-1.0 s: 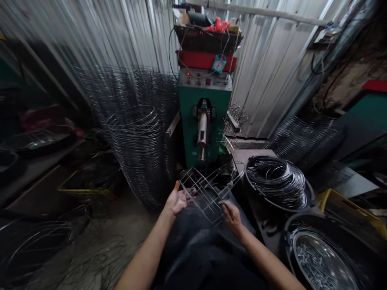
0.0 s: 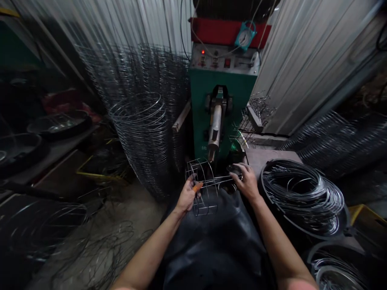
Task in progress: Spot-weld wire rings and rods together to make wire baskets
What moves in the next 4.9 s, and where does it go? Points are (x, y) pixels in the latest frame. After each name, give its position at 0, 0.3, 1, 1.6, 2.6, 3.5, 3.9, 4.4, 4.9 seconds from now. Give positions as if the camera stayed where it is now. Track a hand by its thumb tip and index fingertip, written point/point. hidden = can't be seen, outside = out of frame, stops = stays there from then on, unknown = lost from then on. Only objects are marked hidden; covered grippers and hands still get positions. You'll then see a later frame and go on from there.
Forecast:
wire basket with arched handle: (204, 187) (204, 183) (205, 178) (205, 177) (203, 171) (193, 196) (206, 214) (201, 242) (207, 233)
left hand: (204, 183)/(197, 174) (201, 176)/(196, 170) (201, 169)/(197, 164) (201, 168)/(197, 164) (199, 162)/(194, 159) (171, 192)/(176, 182) (191, 183)/(194, 168) (199, 165)/(200, 164) (199, 171)/(202, 166)
right hand: (231, 173)/(232, 166) (222, 168)/(221, 167) (220, 159)/(220, 161) (223, 165)/(225, 166) (217, 159)/(220, 161) (243, 179)/(242, 177) (206, 173)/(204, 174) (225, 169)/(220, 166) (220, 170)/(216, 169)

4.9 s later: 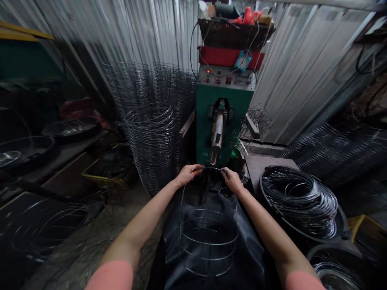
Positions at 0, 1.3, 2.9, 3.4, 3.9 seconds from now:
wire basket with arched handle: (209, 230) (209, 227) (206, 224) (202, 221) (185, 222)
left hand: (203, 171)/(205, 168) (205, 166)/(209, 164) (179, 229)/(186, 230) (173, 228)/(176, 228) (177, 231)/(173, 225)

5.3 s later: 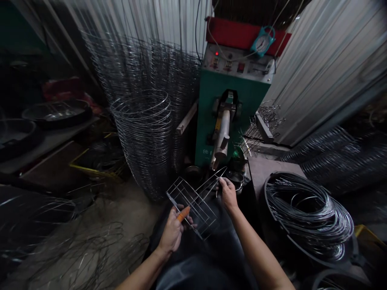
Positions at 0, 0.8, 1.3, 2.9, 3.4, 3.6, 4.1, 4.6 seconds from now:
wire basket with arched handle: (191, 206) (190, 199) (190, 199) (196, 221) (194, 223) (196, 224) (192, 226) (188, 215)
short metal rod: hidden hidden hidden hidden hidden hidden (240, 211) (219, 190)
left hand: (189, 211)/(183, 207) (190, 203)/(184, 200) (188, 200)/(183, 198) (190, 224)/(185, 214) (189, 224)/(183, 216) (186, 225)/(181, 218) (181, 229)/(178, 222) (177, 219)/(175, 213)
right hand: (220, 177)/(218, 182) (215, 203)/(212, 202) (213, 206)/(209, 204) outside outside unknown

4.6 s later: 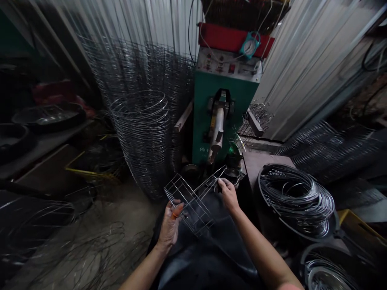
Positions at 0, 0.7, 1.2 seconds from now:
wire basket with arched handle: (190, 203) (193, 191) (193, 190)
short metal rod: (216, 179) (215, 166) hidden
left hand: (180, 206)/(177, 202) (184, 189)/(181, 189) (188, 188)/(182, 189)
right hand: (219, 179)/(217, 185) (216, 165)/(215, 169) (216, 172)/(213, 174)

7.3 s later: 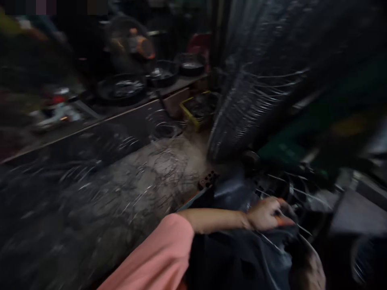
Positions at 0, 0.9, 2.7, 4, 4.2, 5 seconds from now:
round wire basket frame: hidden (288, 216) (286, 218) (291, 220) (284, 220) (274, 198)
left hand: (295, 222)/(293, 215) (300, 221)/(284, 199) (290, 221)/(290, 204) (293, 221)/(292, 204) (288, 216)/(287, 203) (286, 187)/(277, 186)
right hand: (302, 252)/(296, 240) outside unknown

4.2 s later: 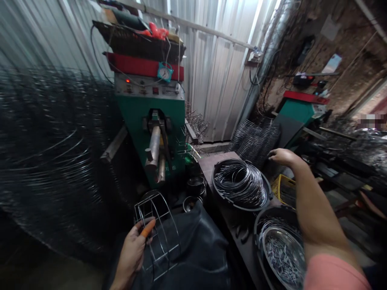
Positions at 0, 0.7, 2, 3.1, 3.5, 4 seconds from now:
round wire basket frame: (157, 234) (137, 231) (143, 227) (143, 206) (144, 202) (145, 201)
curved wire handle: hidden (159, 209) (167, 195) (164, 185) (165, 182) (166, 181)
left hand: (153, 230)/(152, 219) (130, 216)/(136, 218) (154, 213)/(150, 214) (142, 190)/(143, 197) (144, 187)/(144, 193) (144, 184)/(144, 190)
right hand: (267, 158)/(268, 159) (172, 204)/(174, 203) (183, 198)/(181, 196) (176, 178)/(174, 180) (177, 176)/(175, 178) (177, 175)/(176, 177)

